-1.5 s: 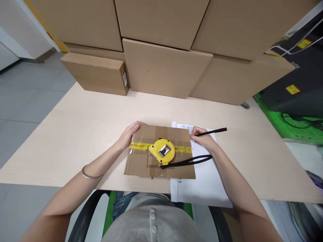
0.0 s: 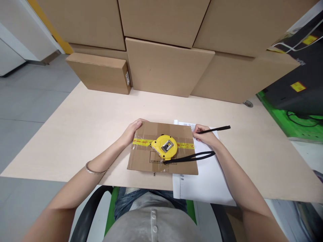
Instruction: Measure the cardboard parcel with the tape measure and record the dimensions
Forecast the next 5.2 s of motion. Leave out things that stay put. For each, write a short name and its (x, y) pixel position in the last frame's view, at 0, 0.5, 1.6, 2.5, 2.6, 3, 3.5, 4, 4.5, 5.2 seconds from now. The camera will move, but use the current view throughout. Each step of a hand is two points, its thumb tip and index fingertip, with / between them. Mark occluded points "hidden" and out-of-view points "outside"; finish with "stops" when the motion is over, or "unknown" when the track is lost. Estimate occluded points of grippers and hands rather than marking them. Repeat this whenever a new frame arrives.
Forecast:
black pen: (214, 130) (214, 129) (214, 129) (215, 129) (214, 128) (214, 127) (215, 128) (214, 128) (196, 128) (190, 128)
left hand: (143, 120)/(148, 125) (143, 120)/(148, 125) (143, 120)/(148, 125) (143, 120)/(148, 125) (143, 120)/(148, 125) (143, 120)/(148, 125) (143, 120)/(148, 124) (143, 120)/(148, 125) (143, 120)/(148, 123) (134, 127)/(145, 127)
right hand: (191, 134)/(198, 135) (190, 133)/(197, 135) (190, 133)/(197, 134) (190, 133)/(198, 135) (190, 133)/(198, 135) (190, 133)/(198, 135) (192, 133)/(198, 135) (192, 133)/(198, 135) (195, 134)/(206, 143) (167, 144)/(171, 135)

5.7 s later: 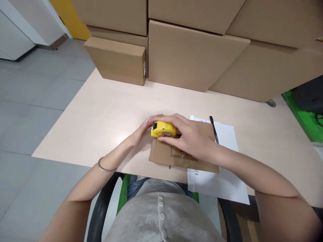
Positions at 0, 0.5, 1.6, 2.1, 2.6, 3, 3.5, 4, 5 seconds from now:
small SF cardboard parcel with yellow tape: (184, 143) (184, 141) (185, 142) (185, 142) (184, 145) (198, 132) (200, 139) (197, 139) (198, 137)
yellow tape measure: (164, 130) (210, 138) (174, 131) (251, 116) (247, 142) (273, 163) (247, 132) (183, 126) (265, 140)
left hand: (148, 118)/(164, 121) (157, 133)/(164, 122) (151, 132)/(162, 121) (145, 113)/(151, 110) (152, 119)/(164, 125) (154, 131)/(159, 107) (148, 125)/(163, 114) (158, 124)/(166, 120) (159, 125)/(164, 120)
right hand: (161, 137)/(154, 124) (207, 144)/(203, 130) (174, 138)/(167, 127) (247, 112)/(237, 114) (251, 132)/(232, 132) (272, 153)/(255, 149) (238, 142)/(251, 129) (178, 136)/(178, 127) (249, 147)/(252, 139)

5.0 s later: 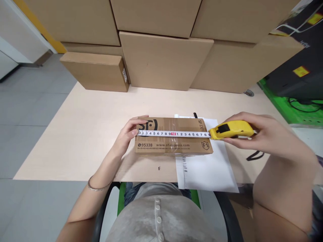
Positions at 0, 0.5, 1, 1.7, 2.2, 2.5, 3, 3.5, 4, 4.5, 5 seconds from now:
small SF cardboard parcel with yellow tape: (174, 136) (173, 141) (175, 139) (177, 152) (175, 151) (176, 148) (176, 148) (175, 149) (175, 148) (170, 152) (170, 151)
yellow tape measure: (233, 130) (148, 128) (162, 119) (181, 106) (171, 111) (199, 113) (209, 115) (175, 111) (196, 109) (210, 122) (184, 141)
left hand: (137, 130)/(144, 123) (132, 130)/(145, 122) (138, 149)/(137, 112) (159, 195)/(167, 142) (146, 108)/(165, 111) (161, 113)/(165, 112) (162, 114)/(165, 112) (153, 111)/(165, 108) (158, 199)/(157, 160) (136, 138)/(137, 127) (142, 139)/(135, 122)
right hand: (220, 138)/(222, 131) (147, 137)/(150, 127) unknown

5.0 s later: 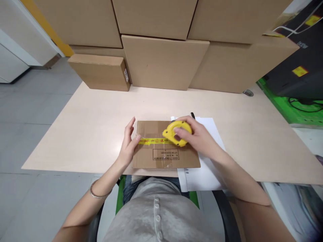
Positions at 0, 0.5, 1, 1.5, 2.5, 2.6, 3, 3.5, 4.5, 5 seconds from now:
yellow tape measure: (178, 133) (167, 138) stops
black pen: (193, 116) (193, 116) (197, 119) (198, 119) (211, 121) (212, 121) (209, 122) stops
right hand: (173, 128)/(175, 127) (197, 118)/(200, 129) (197, 127)/(199, 136) (197, 125)/(199, 135) (189, 125)/(197, 126) (189, 126)/(197, 126) (189, 127)/(195, 128) stops

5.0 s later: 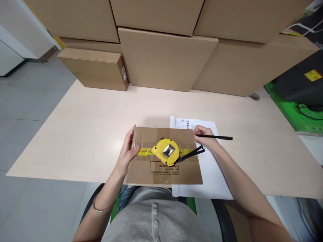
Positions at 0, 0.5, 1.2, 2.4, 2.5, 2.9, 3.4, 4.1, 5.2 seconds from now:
black pen: (215, 136) (215, 137) (215, 135) (216, 133) (216, 133) (217, 133) (217, 132) (217, 132) (187, 139)
left hand: (139, 144)/(136, 125) (139, 144)/(136, 126) (139, 144)/(136, 126) (139, 144)/(136, 126) (139, 144)/(136, 125) (139, 144)/(136, 126) (139, 144)/(136, 126) (139, 145)/(136, 126) (124, 137)/(143, 133)
right hand: (191, 135)/(197, 135) (190, 135)/(196, 136) (189, 134)/(196, 135) (190, 133)/(197, 134) (190, 133)/(196, 134) (191, 133)/(197, 134) (191, 133)/(197, 134) (192, 133)/(198, 133) (156, 161)/(162, 141)

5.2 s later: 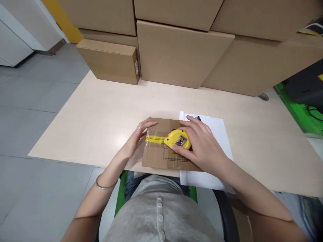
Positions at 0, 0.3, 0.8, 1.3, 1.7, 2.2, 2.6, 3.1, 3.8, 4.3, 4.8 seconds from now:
small SF cardboard parcel with yellow tape: (174, 144) (177, 145) (176, 145) (176, 144) (177, 144) (177, 144) (177, 145) (176, 144) (181, 136) (184, 144) (184, 140)
yellow tape measure: (178, 141) (159, 134) (186, 137) (226, 144) (226, 143) (213, 140) (155, 133) (225, 133) (254, 163) (158, 124) (246, 137)
left hand: (139, 126)/(155, 124) (138, 124)/(155, 123) (149, 134)/(157, 124) (149, 134)/(156, 124) (149, 134)/(156, 125) (148, 134)/(156, 125) (136, 130)/(153, 123) (137, 126)/(154, 127) (143, 134)/(148, 119) (129, 119)/(154, 121) (148, 131)/(153, 122)
right hand: (170, 148)/(174, 131) (154, 144)/(150, 130) (182, 144)/(176, 129) (221, 149)/(221, 135) (221, 149)/(221, 134) (208, 145)/(205, 129) (151, 142)/(151, 132) (224, 125)/(216, 131) (250, 161)/(255, 158) (148, 135)/(150, 121) (231, 143)/(232, 134)

